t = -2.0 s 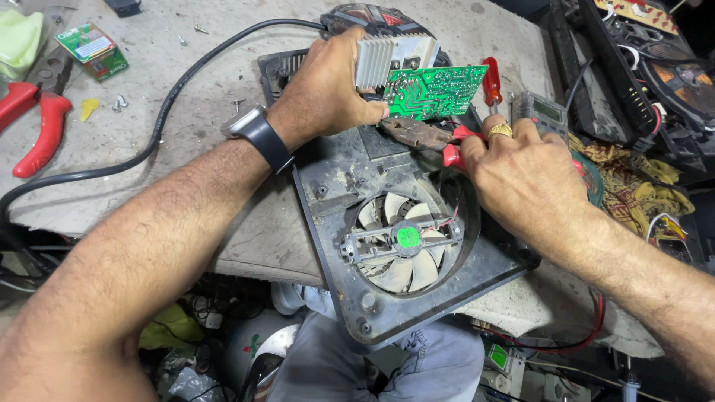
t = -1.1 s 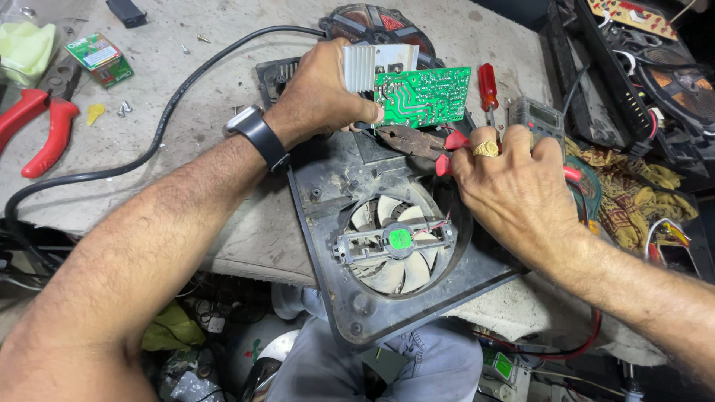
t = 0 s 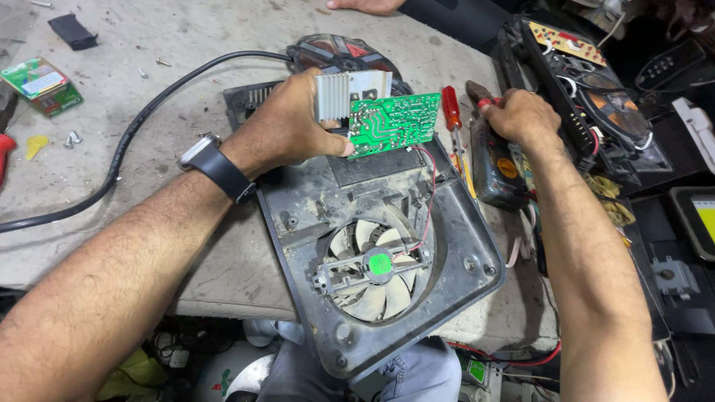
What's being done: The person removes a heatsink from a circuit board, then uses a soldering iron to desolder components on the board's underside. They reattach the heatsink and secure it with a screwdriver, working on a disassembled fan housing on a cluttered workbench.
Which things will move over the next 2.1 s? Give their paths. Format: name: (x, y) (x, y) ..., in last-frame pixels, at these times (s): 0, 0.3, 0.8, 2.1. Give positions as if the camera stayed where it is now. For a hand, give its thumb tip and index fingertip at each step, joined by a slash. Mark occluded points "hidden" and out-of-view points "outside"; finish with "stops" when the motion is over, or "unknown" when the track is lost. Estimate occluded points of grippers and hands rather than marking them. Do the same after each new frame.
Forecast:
left hand: (352, 149)/(343, 101) (351, 149)/(340, 97) (352, 152)/(340, 94) (350, 133)/(345, 98)
right hand: (481, 109)/(504, 104) (400, 123)/(409, 80) (355, 132)/(388, 89) (363, 161)/(380, 86)

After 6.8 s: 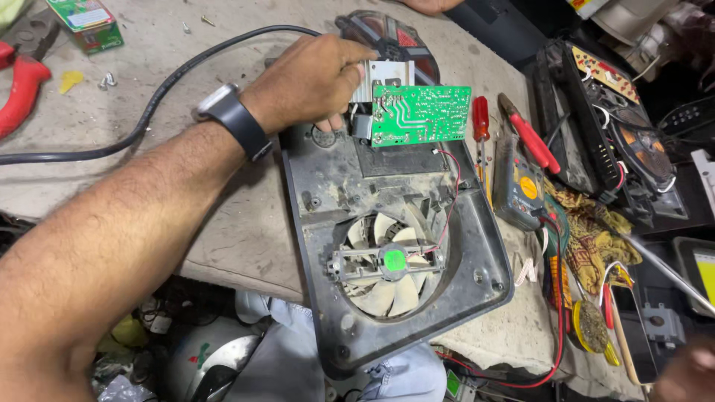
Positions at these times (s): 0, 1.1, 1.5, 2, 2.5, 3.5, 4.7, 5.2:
blue-handled soldering iron: (684, 286) (486, 188) (485, 188) (463, 208) (465, 204) stops
left hand: (341, 75)/(357, 63) (361, 98)/(359, 86) (363, 96)/(360, 87) (364, 96)/(351, 100) (363, 96)/(350, 100) (365, 95)/(351, 98) (366, 95)/(351, 98) (367, 96)/(365, 83)
right hand: (713, 322)/(698, 312) (488, 200)/(490, 182) (488, 201)/(492, 182) (454, 224)/(468, 204) (453, 223)/(468, 204) (454, 222)/(468, 203) (457, 223)/(472, 201) (450, 222)/(466, 202)

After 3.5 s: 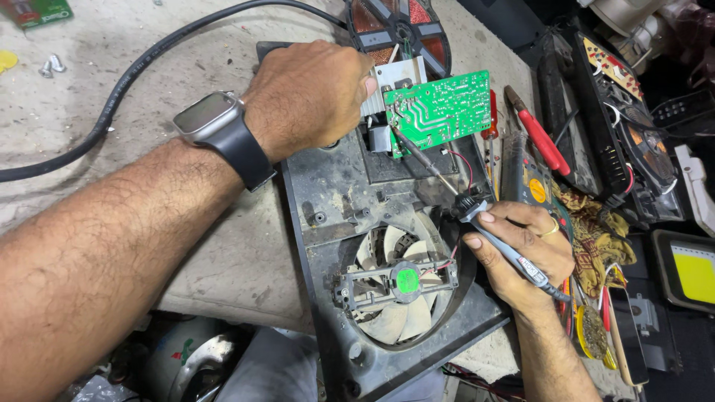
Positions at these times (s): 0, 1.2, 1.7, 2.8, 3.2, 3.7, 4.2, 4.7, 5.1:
blue-handled soldering iron: (480, 217) (482, 213) (477, 213) (475, 224) (497, 201) (490, 182) (488, 180) stops
small green solder box: (38, 10) (38, 10) (38, 10) (38, 10) (38, 10) (38, 10) outside outside (364, 139)
left hand: (371, 87)/(354, 88) (372, 87)/(353, 89) (374, 88)/(370, 71) (383, 96)/(376, 79) (381, 93)/(377, 61) (371, 94)/(372, 63) outside outside (294, 152)/(317, 47)
right hand: (466, 234)/(484, 214) (469, 235)/(488, 212) (463, 234)/(482, 214) (469, 236)/(490, 214) (506, 216)/(505, 194) (502, 197)/(494, 175) (497, 191)/(486, 170) (493, 196)/(486, 175) (490, 196)/(484, 174)

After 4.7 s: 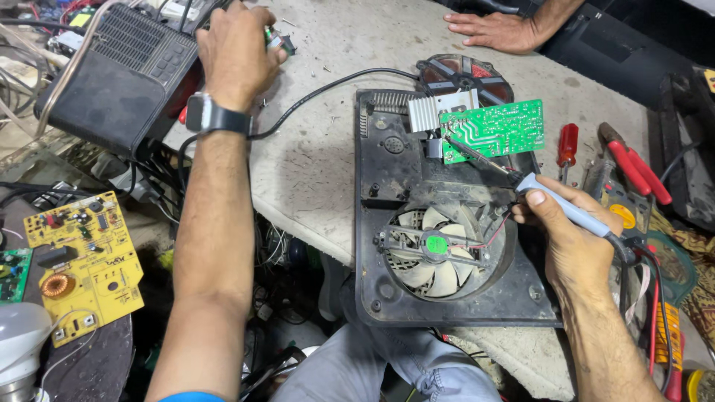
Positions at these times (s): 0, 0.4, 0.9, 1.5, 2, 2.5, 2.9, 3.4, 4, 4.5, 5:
blue-handled soldering iron: (530, 185) (529, 183) (530, 189) (536, 187) (545, 166) (546, 171) (548, 170) (549, 171) (542, 178) (538, 180) (535, 178)
small green solder box: (271, 40) (353, 93) hidden hidden hidden hidden hidden hidden hidden hidden hidden
left hand: (287, 60)/(277, 31) (336, 113)/(357, 68) outside/(389, 396) outside (393, 327)/(383, 313) (432, 106)/(432, 93) (414, 124)/(418, 117) (417, 126)/(416, 125) (419, 129)/(420, 124) (419, 132)/(425, 119) (426, 132)/(425, 121)
right hand: (535, 194)/(535, 181) (532, 195)/(533, 180) (531, 199)/(534, 184) (540, 196)/(540, 183) (565, 165)/(552, 163) (564, 170)/(555, 175) (567, 170)/(559, 177) (568, 172)/(559, 178) (549, 180)/(549, 176) (542, 183)/(546, 178) (539, 183)/(544, 175)

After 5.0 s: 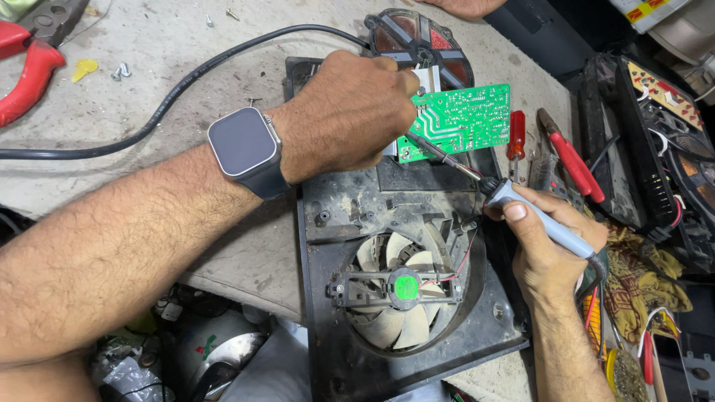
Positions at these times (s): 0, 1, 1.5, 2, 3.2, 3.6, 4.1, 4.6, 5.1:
blue-handled soldering iron: (504, 193) (506, 195) (508, 193) (516, 181) (539, 183) (537, 192) (526, 214) (509, 218) (509, 217)
left hand: (380, 128)/(380, 114) (378, 97)/(371, 95) (369, 92)/(358, 98) (382, 94)/(369, 97) (380, 94)/(367, 93) (376, 97)/(364, 93) (397, 182)/(389, 169) outside (315, 376)/(306, 385)
right hand: (511, 203)/(511, 189) (510, 207)/(516, 188) (521, 207)/(519, 187) (541, 183)/(522, 181) (578, 181)/(553, 179) (571, 197)/(547, 189) (557, 223)/(534, 217) (538, 223)/(519, 220) (533, 226)/(516, 221)

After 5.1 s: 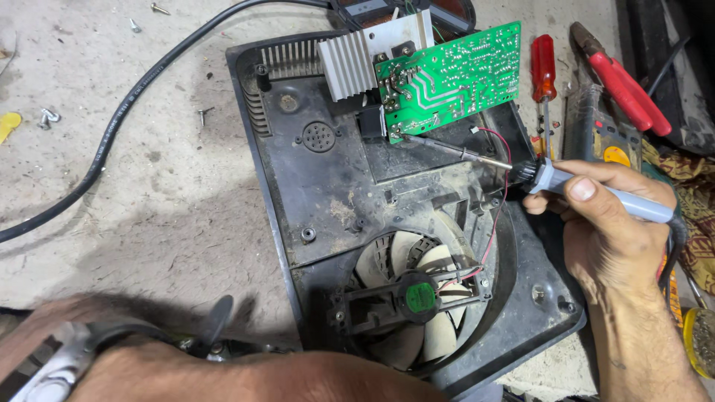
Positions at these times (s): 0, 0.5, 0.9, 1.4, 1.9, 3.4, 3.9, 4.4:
blue-handled soldering iron: (545, 176) (547, 169) (562, 109) (567, 77) (562, 100) (563, 130) (561, 120) (563, 131)
small green solder box: (331, 124) (319, 133) hidden hidden hidden hidden hidden (59, 44)
left hand: outside (399, 214)/(400, 178) (335, 137)/(330, 137) (322, 142)/(329, 137) (328, 136)/(341, 132) (362, 138)/(369, 121) unknown
right hand: (577, 184)/(554, 179) (579, 178)/(559, 162) (606, 107)/(582, 97) (606, 61)/(584, 62) (600, 90)/(580, 88) (586, 142)/(593, 116) (580, 131)/(582, 108) (583, 146)/(589, 113)

